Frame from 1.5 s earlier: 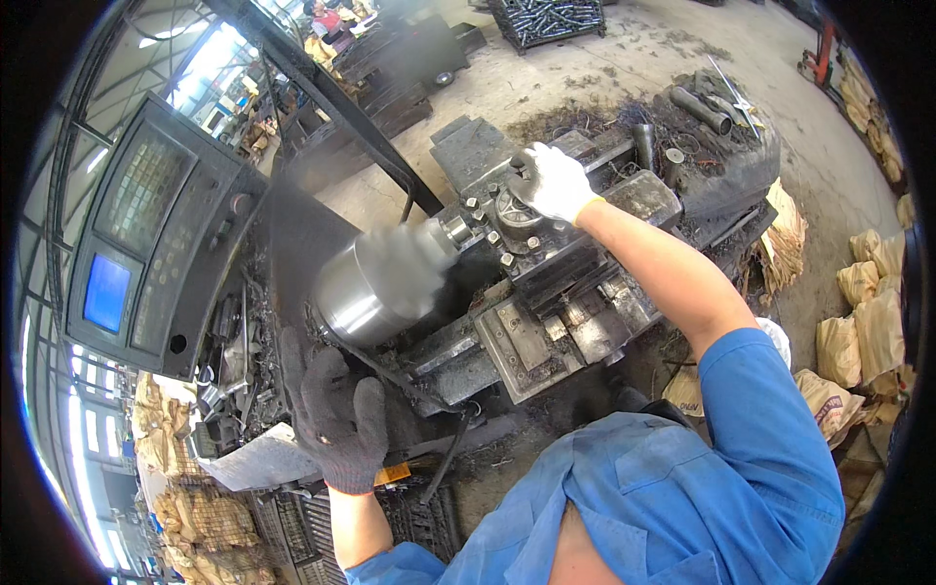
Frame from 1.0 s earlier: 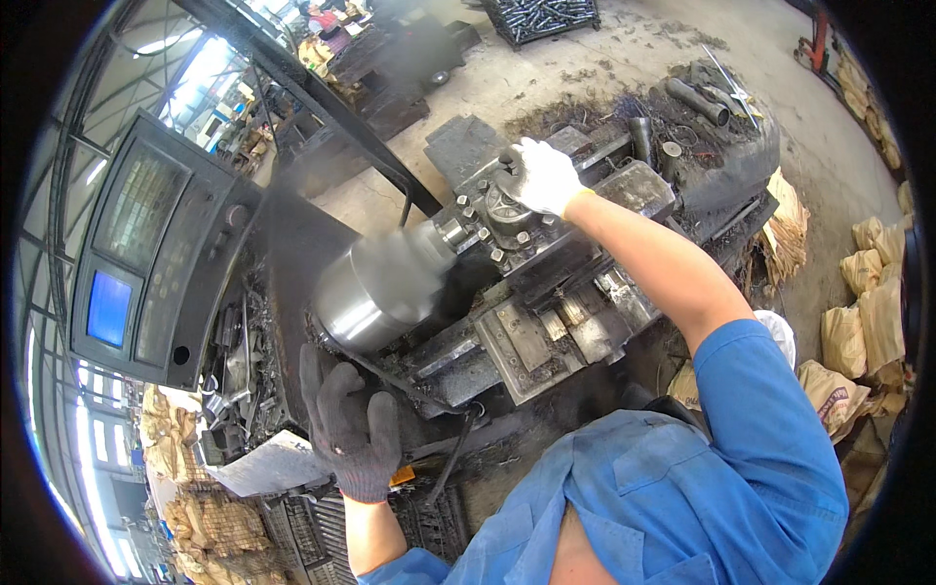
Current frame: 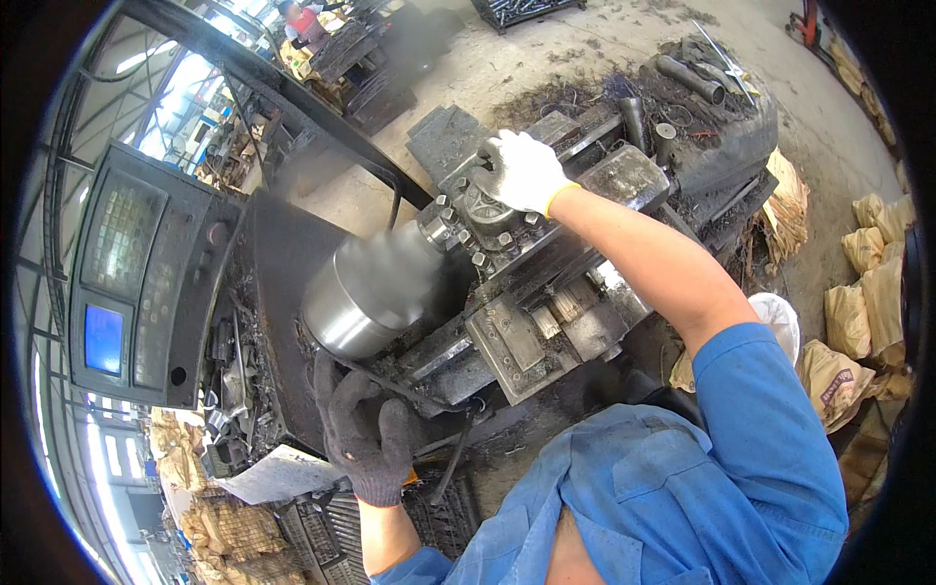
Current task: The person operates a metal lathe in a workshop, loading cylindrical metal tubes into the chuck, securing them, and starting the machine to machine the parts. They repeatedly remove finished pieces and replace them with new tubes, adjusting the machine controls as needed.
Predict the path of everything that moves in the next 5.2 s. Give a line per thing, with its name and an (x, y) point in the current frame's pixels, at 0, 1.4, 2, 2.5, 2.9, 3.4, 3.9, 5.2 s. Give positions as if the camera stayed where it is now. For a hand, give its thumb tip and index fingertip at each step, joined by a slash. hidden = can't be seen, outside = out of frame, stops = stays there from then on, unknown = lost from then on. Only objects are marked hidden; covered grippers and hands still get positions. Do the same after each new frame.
left hand: (393, 402)/(360, 376) (396, 400)/(363, 374) (397, 399)/(367, 375) (399, 399)/(367, 377) (393, 398)/(362, 375) (246, 270)/(226, 265) (220, 216)/(201, 210) (227, 308)/(211, 310)
right hand: (475, 173)/(489, 154) (478, 172)/(486, 155) (477, 173)/(483, 157) (480, 171)/(488, 149) (480, 168)/(491, 155) (492, 159)/(500, 147) (503, 170)/(509, 152) (491, 252)/(485, 238)

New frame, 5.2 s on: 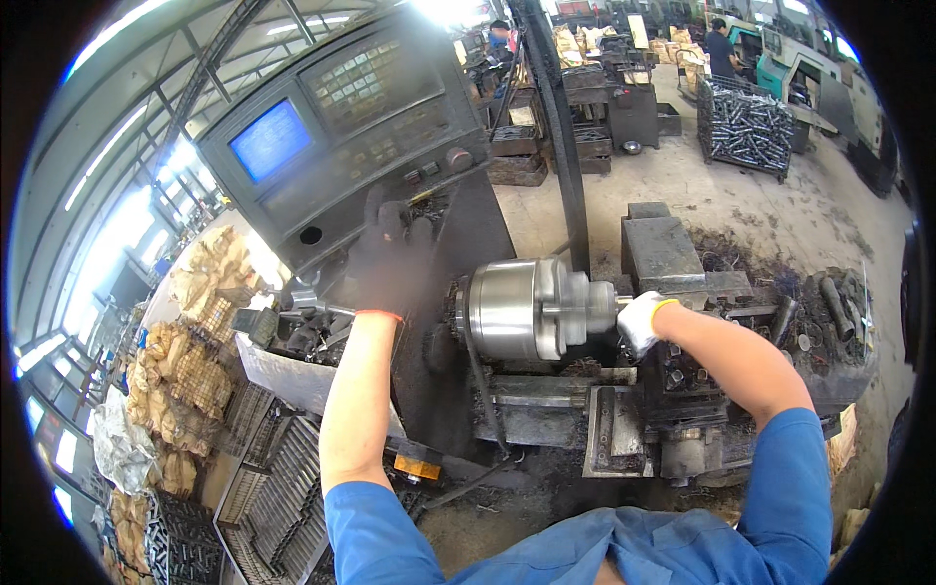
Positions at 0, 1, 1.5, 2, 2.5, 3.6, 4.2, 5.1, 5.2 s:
steel plug gauge: (801, 345) (801, 345) (801, 345) (801, 345) (801, 345) hidden (796, 347) (636, 313) (636, 313)
lathe chuck: (529, 310) (529, 310) (529, 310) (529, 310) (529, 310) (529, 310) (529, 310) (508, 317) (508, 317)
left hand: (427, 225)/(405, 213) (388, 163)/(361, 153) (320, 211)/(299, 215) (361, 113)/(336, 102) (375, 107)/(347, 101) (528, 280)/(516, 254) (574, 281)/(562, 257) (567, 258)/(548, 267) (566, 258)/(547, 268)
right hand: (641, 349)/(641, 335) (704, 294)/(707, 288) (705, 293)/(706, 287) (702, 295)/(704, 289) (704, 295)/(705, 289) (698, 291)/(706, 279) (788, 346)/(794, 342) (654, 331)/(645, 324) (654, 331)/(645, 324)

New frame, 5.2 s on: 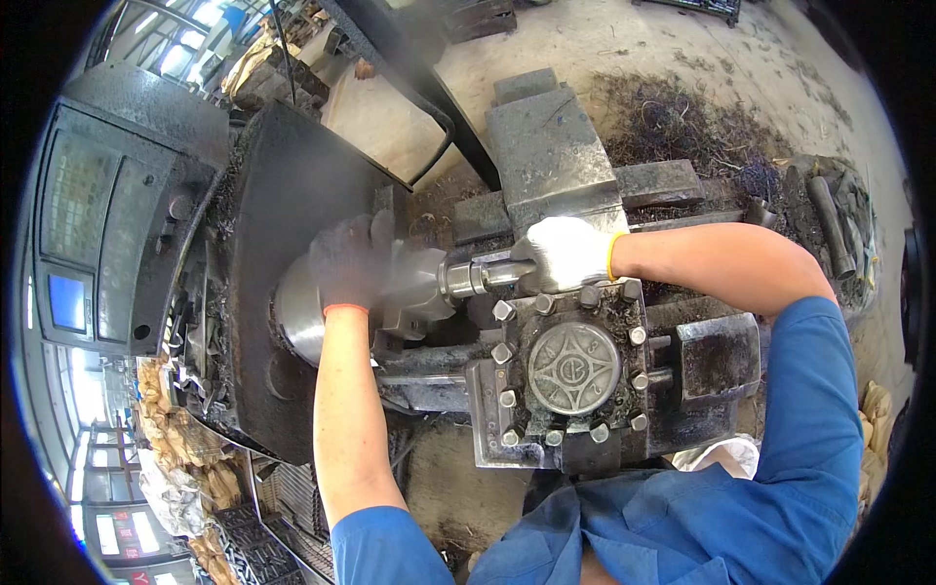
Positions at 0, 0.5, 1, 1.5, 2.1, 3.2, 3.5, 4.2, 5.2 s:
steel plug gauge: (497, 273) (501, 270) (499, 271) (500, 270) (498, 269) (497, 271) (501, 276) (499, 275) (553, 212)
left hand: (383, 218)/(369, 233) (384, 215)/(368, 219) (380, 209)/(362, 213) (378, 204)/(362, 210) (374, 205)/(360, 212) (382, 220)/(366, 208) (385, 219)/(372, 205) (388, 228)/(375, 213) (406, 262)/(378, 225)
right hand: (537, 287)/(526, 271) (527, 283)/(525, 271) (526, 282)/(523, 267) (527, 279)/(519, 259) (522, 277)/(524, 262) (531, 282)/(525, 264) (539, 282)/(531, 267) (537, 284)/(524, 268) (572, 232)/(564, 215)

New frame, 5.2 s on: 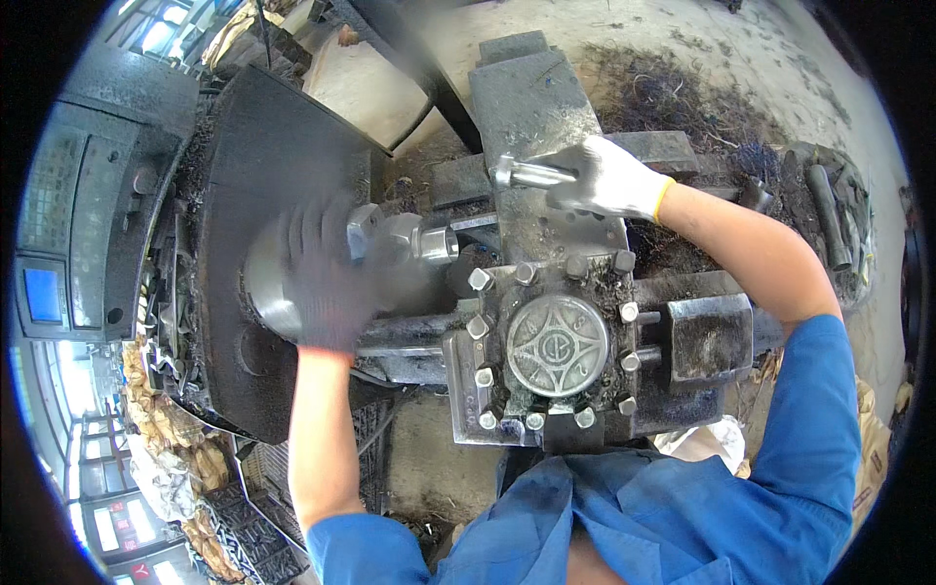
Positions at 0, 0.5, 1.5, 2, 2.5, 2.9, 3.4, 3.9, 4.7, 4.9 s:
steel plug gauge: (535, 175) (551, 192) (557, 189) (505, 220) (476, 241) (475, 242) (476, 240) (475, 240) (478, 240) (483, 237)
left hand: (375, 231)/(344, 192) (345, 312)/(269, 286) (322, 229)/(311, 203) (330, 190)/(321, 206) (328, 192)/(320, 208) (318, 192)/(311, 205) (321, 184)/(311, 199) (315, 194)/(310, 202) (318, 187)/(316, 199) (321, 186)/(317, 197)
right hand: (556, 199)/(547, 181) (567, 206)/(572, 185) (608, 206)/(597, 175) (538, 235)/(534, 220) (506, 253)/(498, 236) (505, 255)/(498, 238) (505, 255)/(498, 236) (510, 254)/(498, 236) (515, 243)/(487, 228) (519, 250)/(496, 233)

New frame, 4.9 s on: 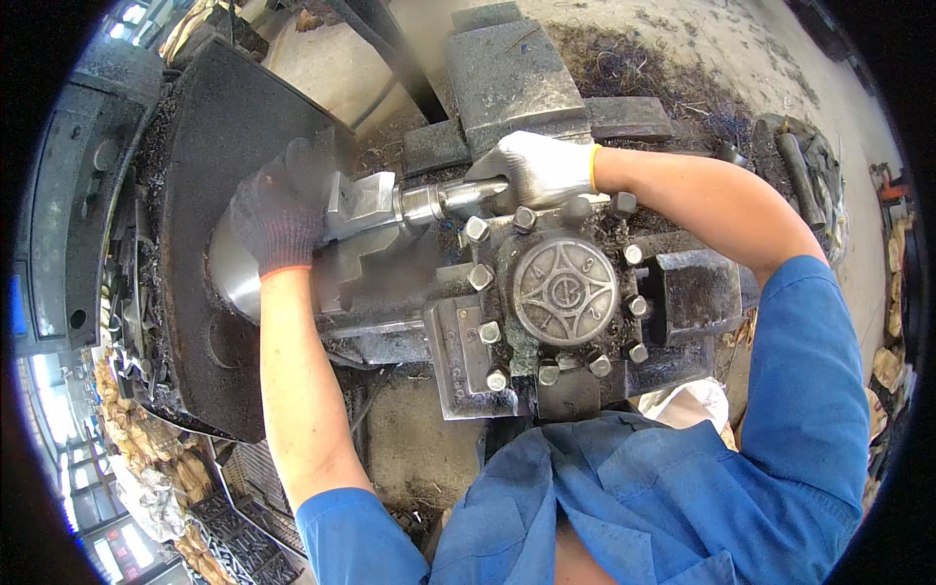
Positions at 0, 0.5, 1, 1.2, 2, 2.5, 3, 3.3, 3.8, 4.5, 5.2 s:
steel plug gauge: (468, 195) (714, 174) (749, 231) (750, 233) (753, 244) stops
lathe chuck: (300, 249) (305, 243) (286, 261) stops
left hand: (294, 153)/(288, 168) (288, 164)/(277, 164) (329, 151)/(307, 129) (184, 191)/(150, 171) (97, 147)/(77, 139) unknown
right hand: (502, 210)/(476, 195) (716, 188)/(719, 178) (750, 233)/(740, 214) (694, 155)/(698, 126) (567, 187)/(577, 167) (561, 190)/(572, 173) (556, 193)/(567, 175) (555, 192)/(565, 176) (564, 188)/(572, 176) (577, 180)/(582, 166) (537, 188)/(538, 164)

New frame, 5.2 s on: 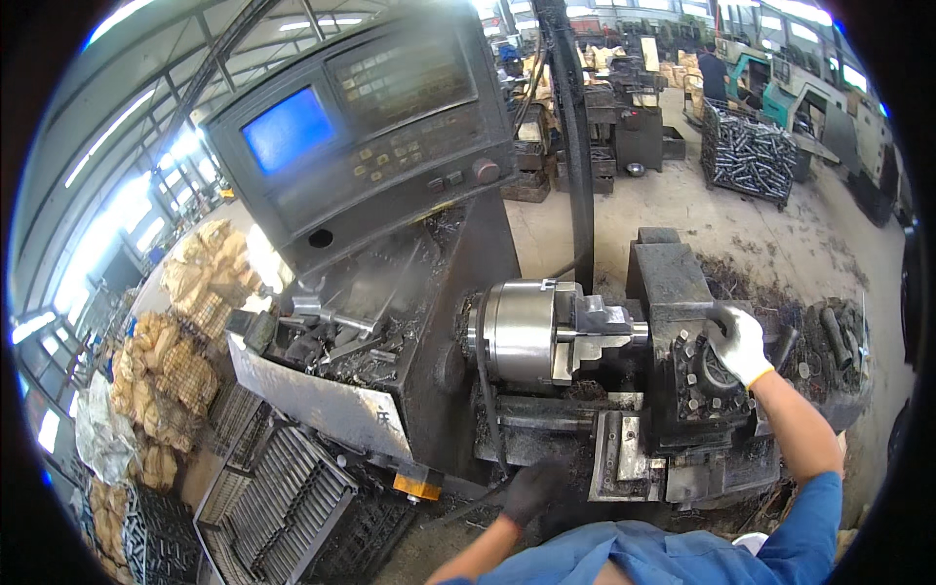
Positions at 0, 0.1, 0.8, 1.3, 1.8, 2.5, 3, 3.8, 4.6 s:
machined steel tube: (639, 332) (639, 332) (639, 332) (639, 332) (619, 333) (653, 342) (735, 320) (639, 513) (702, 469)
vernier caliper: (864, 333) (864, 333) (864, 333) (864, 333) (864, 333) (864, 333) (864, 333) (857, 356) (886, 382)
left hand: (562, 473)/(562, 470) (496, 501)/(508, 498) (424, 496)/(414, 496) (454, 501)/(460, 499) (624, 373)/(630, 330) (615, 352)/(624, 322) (711, 325)/(723, 284) (695, 513)/(686, 486) (697, 498)/(703, 451)
right hand: (708, 324)/(709, 314) (670, 303)/(673, 277) (424, 181)/(422, 165) (656, 291)/(647, 275) (629, 348)/(634, 342) (684, 346)/(671, 350) (767, 338)/(761, 315) (856, 361)/(854, 371) unknown

